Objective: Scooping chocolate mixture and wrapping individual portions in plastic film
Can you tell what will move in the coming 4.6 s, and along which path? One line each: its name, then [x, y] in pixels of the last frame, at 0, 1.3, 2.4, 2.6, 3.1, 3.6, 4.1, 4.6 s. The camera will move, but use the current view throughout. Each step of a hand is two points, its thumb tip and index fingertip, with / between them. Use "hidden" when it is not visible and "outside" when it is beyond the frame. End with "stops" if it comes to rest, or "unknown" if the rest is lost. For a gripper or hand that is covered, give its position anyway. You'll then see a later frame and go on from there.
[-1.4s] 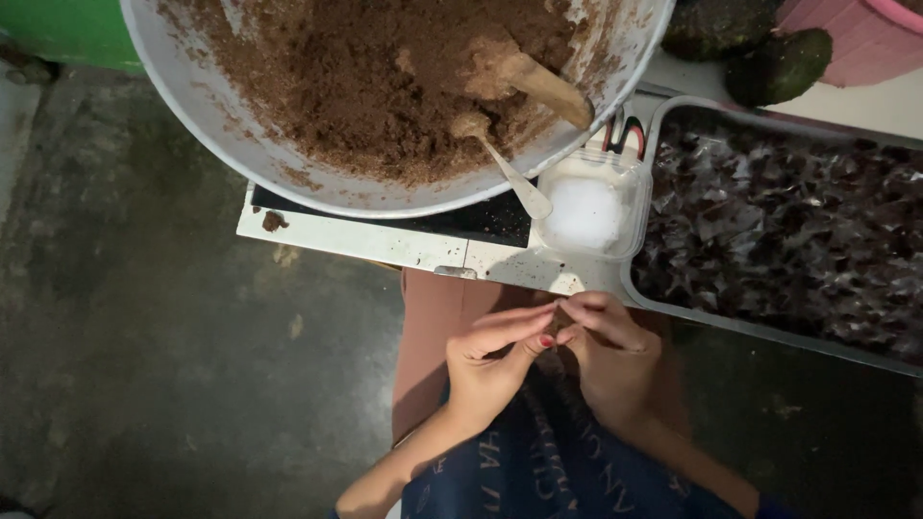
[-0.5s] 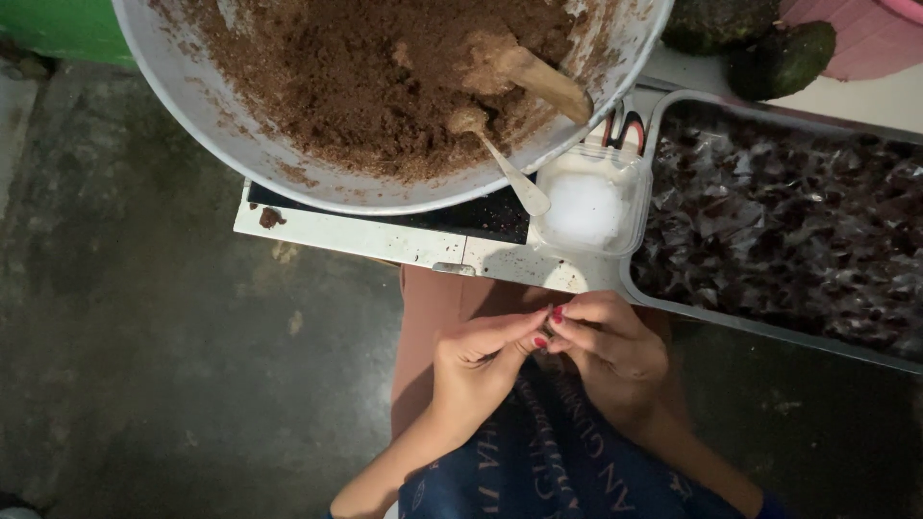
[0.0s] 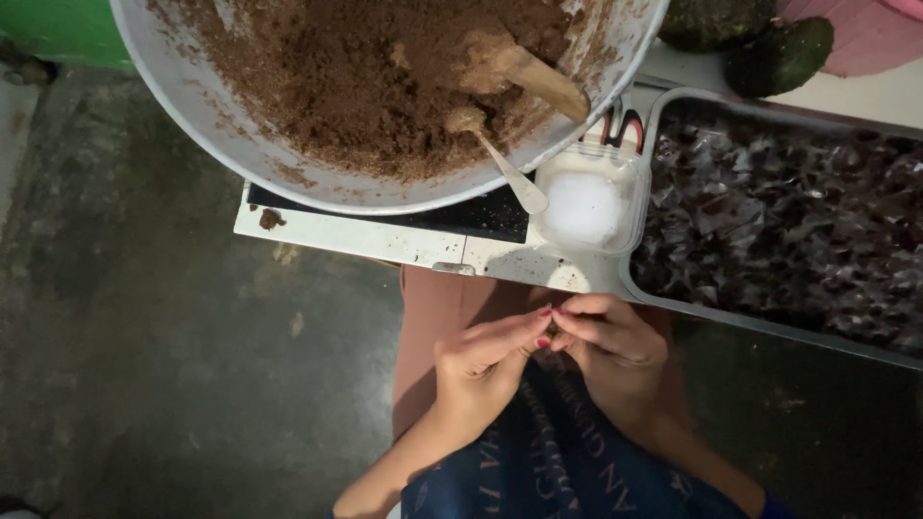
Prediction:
plastic-wrapped chocolate portion: [552, 327] [548, 337] [556, 348] [550, 346] [540, 328] [548, 321] stops
left hand: [535, 338]/[544, 320] [532, 337]/[543, 337] [541, 349]/[554, 353] [524, 348]/[546, 346] [542, 326]/[536, 322] [512, 305]/[517, 302] [558, 326]/[546, 315] [556, 322]/[548, 320]
right hand: [555, 334]/[551, 320] [545, 345]/[549, 342] [550, 360]/[558, 361] [545, 350]/[556, 352] [581, 311]/[561, 295] [555, 317]/[556, 309] [549, 325]/[554, 306] [551, 317]/[556, 317]

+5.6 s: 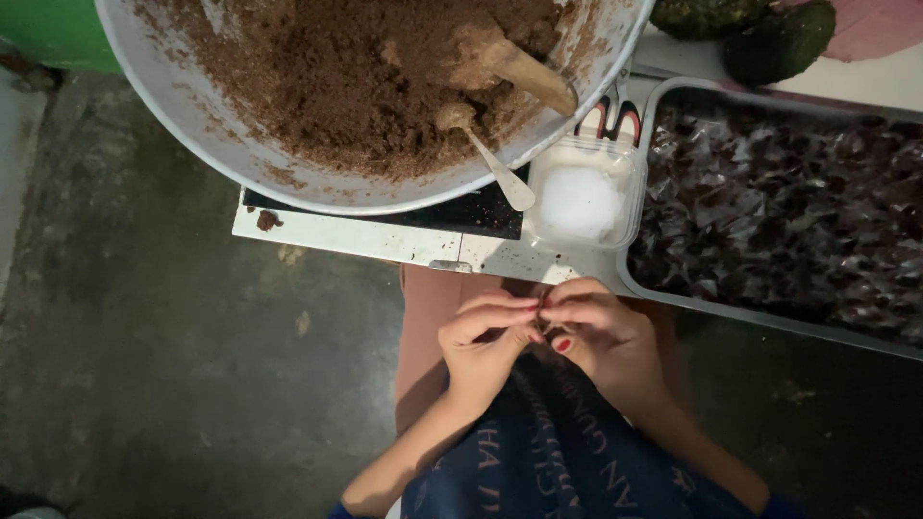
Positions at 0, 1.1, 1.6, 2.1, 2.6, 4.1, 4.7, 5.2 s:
plastic-wrapped chocolate portion: [542, 319] [550, 321] [547, 326] [549, 335] [549, 336] [559, 321] [561, 326] [567, 327]
left hand: [546, 329]/[534, 320] [556, 330]/[515, 282] [539, 333]/[487, 291] [536, 336]/[519, 325] [539, 334]/[527, 335] [560, 327]/[552, 320] [561, 336]/[556, 337] [563, 335]/[556, 331]
right hand: [540, 335]/[537, 309] [547, 322]/[554, 320] [560, 322]/[555, 340] [561, 334]/[556, 352] [563, 333]/[557, 348] [555, 323]/[560, 312] [560, 323]/[564, 327] [595, 320]/[572, 293]

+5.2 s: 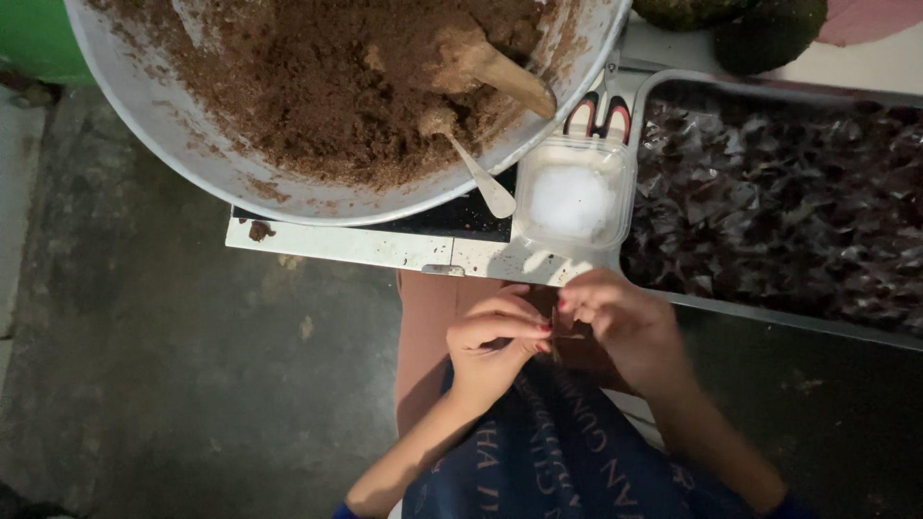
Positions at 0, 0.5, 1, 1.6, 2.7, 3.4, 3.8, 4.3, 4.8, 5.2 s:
plastic-wrapped chocolate portion: [557, 330] [561, 328] [591, 314] [708, 270] hidden hidden hidden hidden hidden hidden
clear plastic film sheet: hidden hidden hidden hidden hidden hidden [549, 216] [567, 223] [574, 237] [556, 257]
left hand: [553, 339]/[547, 335] [532, 312]/[532, 295] [589, 317]/[575, 299] [588, 283]/[595, 278] [511, 280]/[519, 272] [502, 258]/[508, 254] [506, 258]/[511, 250] [575, 233]/[560, 220] [566, 244]/[567, 232] [553, 270]/[548, 250]
right hand: [584, 323]/[561, 295] [568, 324]/[569, 322] [598, 312]/[599, 306] [714, 271]/[724, 268] [556, 217]/[566, 217] [553, 216]/[549, 205] [549, 216]/[546, 216] [569, 224]/[576, 215] [569, 266]/[562, 211] [567, 257]/[567, 250]

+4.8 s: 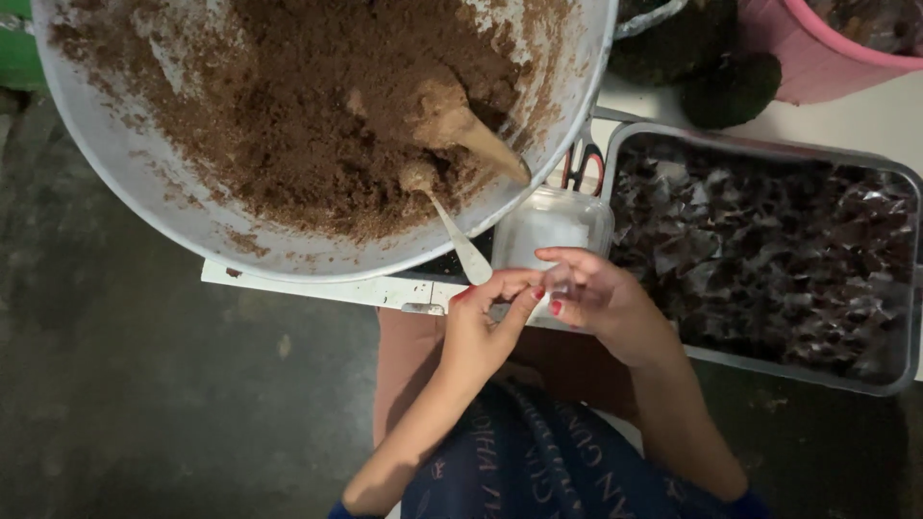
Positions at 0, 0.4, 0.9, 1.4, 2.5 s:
clear plastic film sheet: [554, 281] [537, 297] [557, 285] [555, 279] [281, 341]
left hand: [546, 289]/[547, 278] [533, 313]/[528, 292] [517, 316]/[515, 323] [538, 257]/[542, 236] [259, 350]/[272, 349]
right hand: [548, 309]/[542, 253] [547, 295]/[547, 288] [575, 266]/[570, 264] [578, 285]/[574, 280] [305, 337]/[330, 307]

